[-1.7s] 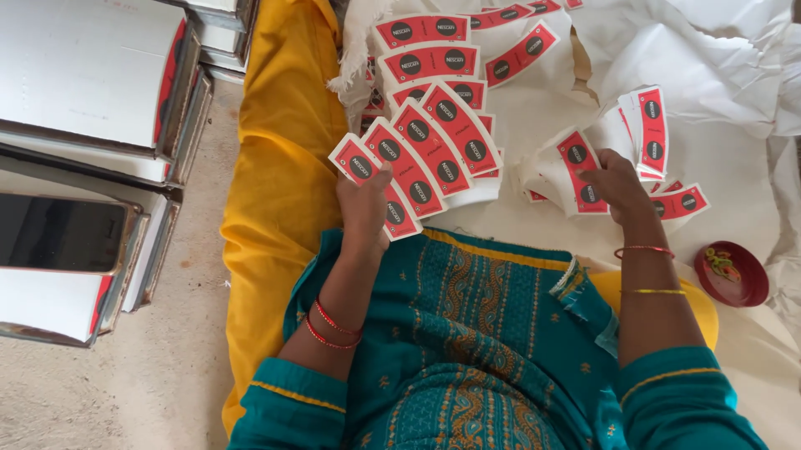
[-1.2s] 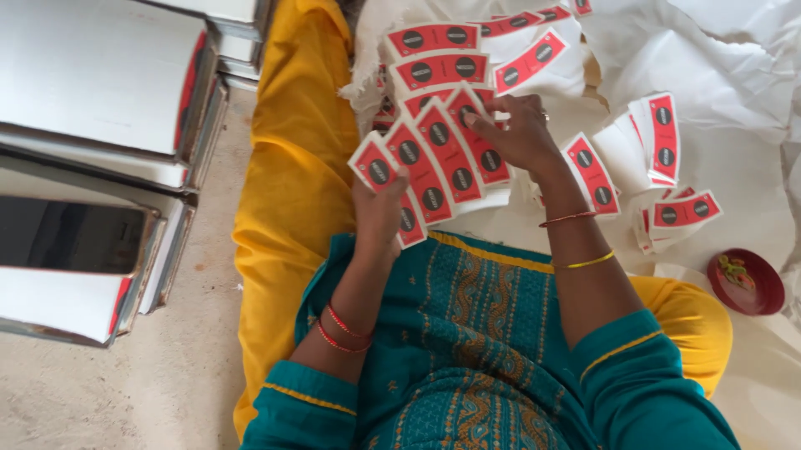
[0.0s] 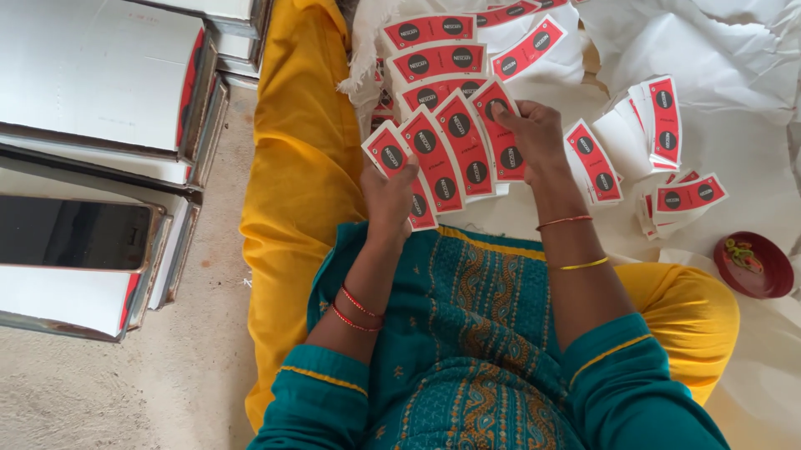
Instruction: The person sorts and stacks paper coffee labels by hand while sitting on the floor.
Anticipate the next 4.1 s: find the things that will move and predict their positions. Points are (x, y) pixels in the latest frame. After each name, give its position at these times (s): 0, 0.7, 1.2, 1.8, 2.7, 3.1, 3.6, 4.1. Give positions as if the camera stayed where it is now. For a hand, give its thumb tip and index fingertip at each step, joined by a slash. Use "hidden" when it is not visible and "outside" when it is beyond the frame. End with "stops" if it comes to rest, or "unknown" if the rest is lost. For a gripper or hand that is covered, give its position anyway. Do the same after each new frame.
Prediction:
fanned stack of red coffee labels: (418, 167) (413, 174) (408, 173) (418, 168) (433, 166) (456, 190) (476, 203) (467, 184)
bundle of red coffee labels: (503, 131) (605, 112) (688, 213) (707, 208) stops
bundle of red coffee labels: (467, 146) (463, 145) (469, 144) (480, 144) (491, 141) (520, 193) (554, 202) (566, 187)
left hand: (414, 159)/(402, 145) (403, 163)/(394, 152) (401, 163)/(382, 147) (412, 160)/(399, 140) (421, 148)/(415, 142) (461, 165)/(448, 149) (479, 168)/(465, 151) (468, 157)/(465, 139)
right hand: (493, 104)/(492, 110) (603, 90)/(590, 100) (706, 211)/(706, 210) (522, 138)/(530, 116) (484, 121)/(483, 117) (499, 156)/(514, 149) (552, 153)/(538, 166) (584, 143)/(565, 146)

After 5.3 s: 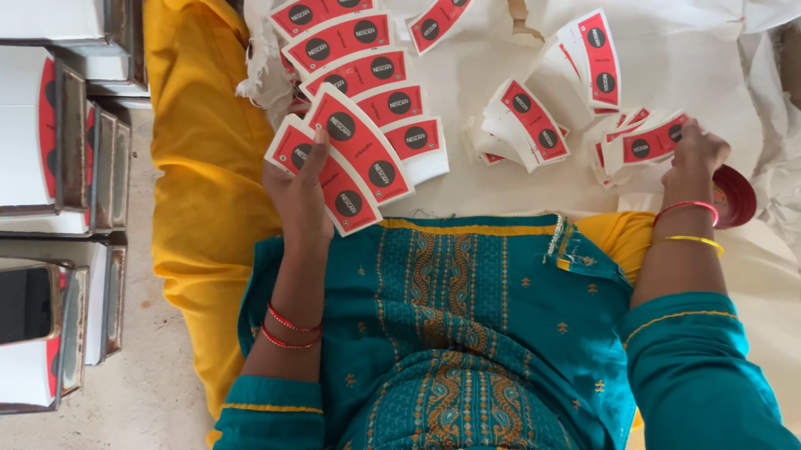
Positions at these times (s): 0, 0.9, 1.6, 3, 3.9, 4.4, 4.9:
fanned stack of red coffee labels: (340, 162) (357, 170) (380, 196) (690, 122) (701, 138) (704, 145) (687, 146)
bundle of red coffee labels: (652, 141) (646, 158) (646, 158) hidden hidden hidden hidden
left hand: (321, 136)/(304, 131) (372, 151)/(367, 139) (362, 145)/(368, 151) (331, 131)/(340, 121) (347, 132)/(358, 131) (342, 133)/(355, 135) (332, 138)/(343, 133)
right hand: (693, 119)/(698, 136) (408, 169)/(420, 152) (440, 163)/(456, 176) (693, 118)/(687, 113) (719, 129)/(717, 139) (722, 145)/(724, 155) (510, 141)/(506, 133)

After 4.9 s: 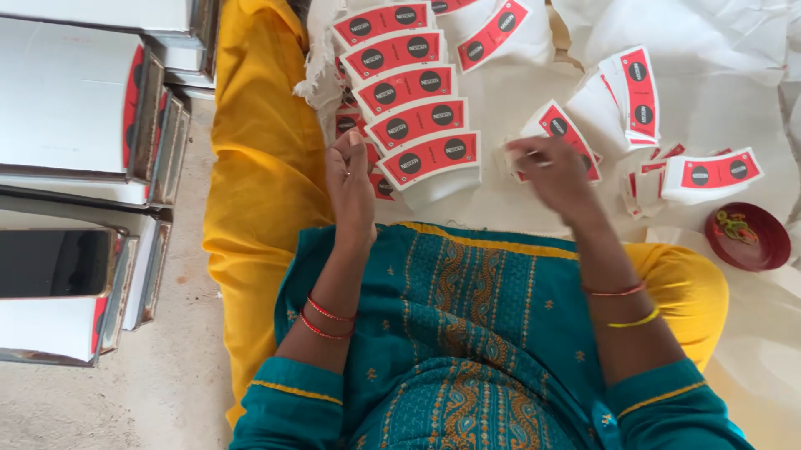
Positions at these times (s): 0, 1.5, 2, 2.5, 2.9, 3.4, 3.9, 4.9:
fanned stack of red coffee labels: (418, 121) (403, 111) (398, 107) (390, 109) (374, 116) (387, 160) (379, 160) (376, 165)
bundle of red coffee labels: (383, 21) (420, 17) (412, 25) (407, 25) (426, 19) (451, 119) (425, 84) (562, 116)
bundle of red coffee labels: (394, 53) (418, 49) (413, 55) (409, 52) (419, 53) (439, 131) (421, 112) (432, 132)
left hand: (352, 139)/(362, 136) (356, 152)/(335, 142) (357, 139)/(345, 133) (364, 135)/(363, 128) (331, 141)/(332, 129) (352, 163)/(348, 153) (354, 159)/(356, 152) (355, 163)/(349, 155)
right hand: (524, 153)/(520, 145) (438, 149)/(431, 158) (425, 146)/(418, 151) (455, 66)/(433, 84) (443, 71)/(451, 50) (479, 113)/(477, 122) (445, 118)/(458, 92) (554, 120)/(579, 95)

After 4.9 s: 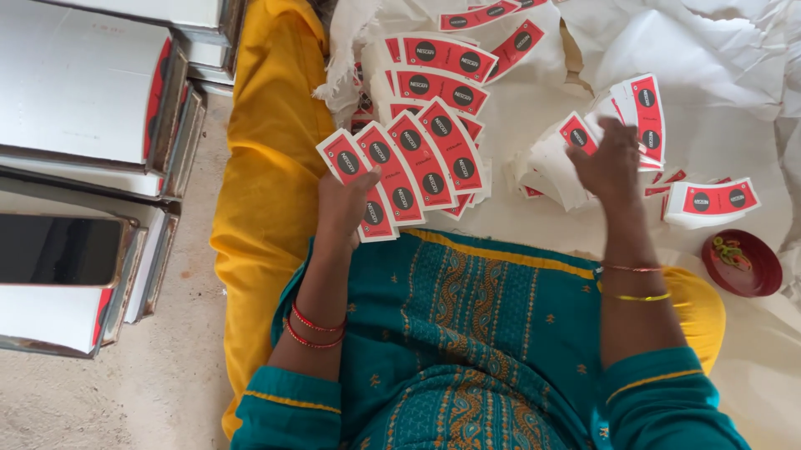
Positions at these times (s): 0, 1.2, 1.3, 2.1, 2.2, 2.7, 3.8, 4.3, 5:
fanned stack of red coffee labels: (390, 174) (402, 177) (407, 172) (390, 155) (395, 156) (414, 168) (450, 185) (451, 188) (428, 180)
bundle of red coffee labels: (452, 146) (447, 124) (469, 140) (601, 133) (603, 140) (589, 143) (584, 156) stops
left hand: (377, 170)/(370, 162) (388, 170)/(386, 164) (392, 169)/(388, 161) (368, 157)/(363, 152) (375, 157)/(370, 152) (399, 166)/(382, 152) (419, 164)/(422, 158) (428, 163)/(428, 148) (420, 167)/(416, 157)
right hand: (565, 144)/(590, 123) (445, 128)/(452, 113) (459, 116)/(462, 118) (611, 103)/(600, 103) (609, 112)/(602, 111) (559, 131)/(570, 112) (497, 144)/(463, 145) (516, 131)/(470, 121) (443, 145)/(461, 138)

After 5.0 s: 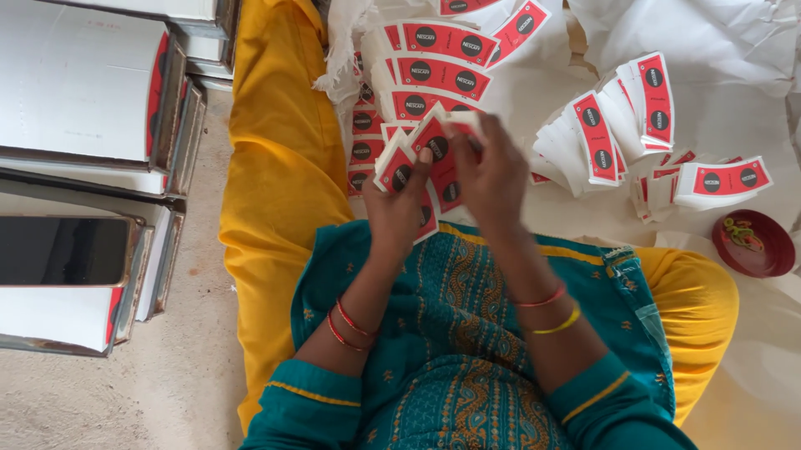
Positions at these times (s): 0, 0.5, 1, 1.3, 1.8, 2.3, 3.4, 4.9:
fanned stack of red coffee labels: (436, 165) (474, 192) (433, 170) (480, 207) (478, 221) (489, 213) (616, 184) (537, 61)
left hand: (427, 152)/(422, 142) (450, 163)/(448, 147) (402, 150)/(398, 137) (446, 157)/(453, 164) (430, 148)/(460, 164) (438, 146)/(445, 151) (328, 130)/(353, 150) (383, 137)/(364, 127)
right hand: (450, 128)/(469, 120) (524, 125)/(489, 132) (601, 116)/(587, 124) (515, 144)/(494, 147) (487, 179)/(471, 161) (494, 184)/(497, 161) (636, 147)/(610, 139) (539, 61)/(538, 57)

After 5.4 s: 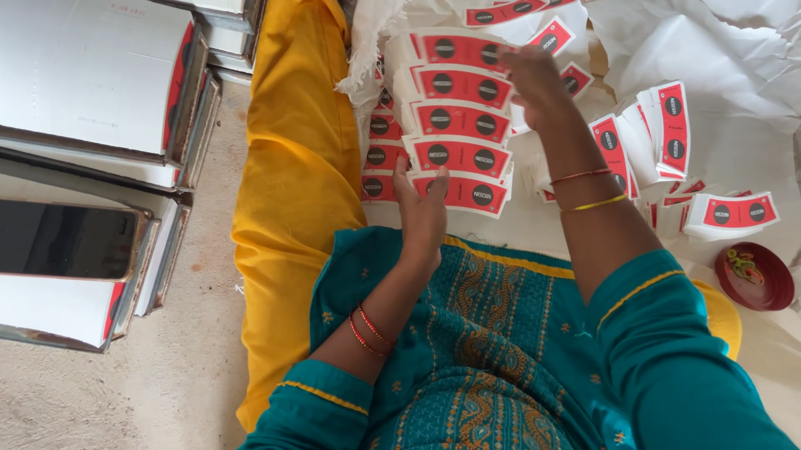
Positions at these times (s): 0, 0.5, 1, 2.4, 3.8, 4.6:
fanned stack of red coffee labels: (462, 121) (441, 123) (453, 115) (459, 112) (437, 116) (439, 124)
left hand: (443, 170)/(404, 158) (420, 143)/(379, 141) (391, 148)/(391, 134) (404, 133)/(389, 117) (367, 137)/(376, 130) (408, 174)/(382, 167)
right hand: (507, 51)/(521, 51) (522, 89)/(520, 89) (542, 136)/(508, 121) (535, 92)/(506, 79) (517, 164)/(520, 170) (454, 220)/(446, 221)

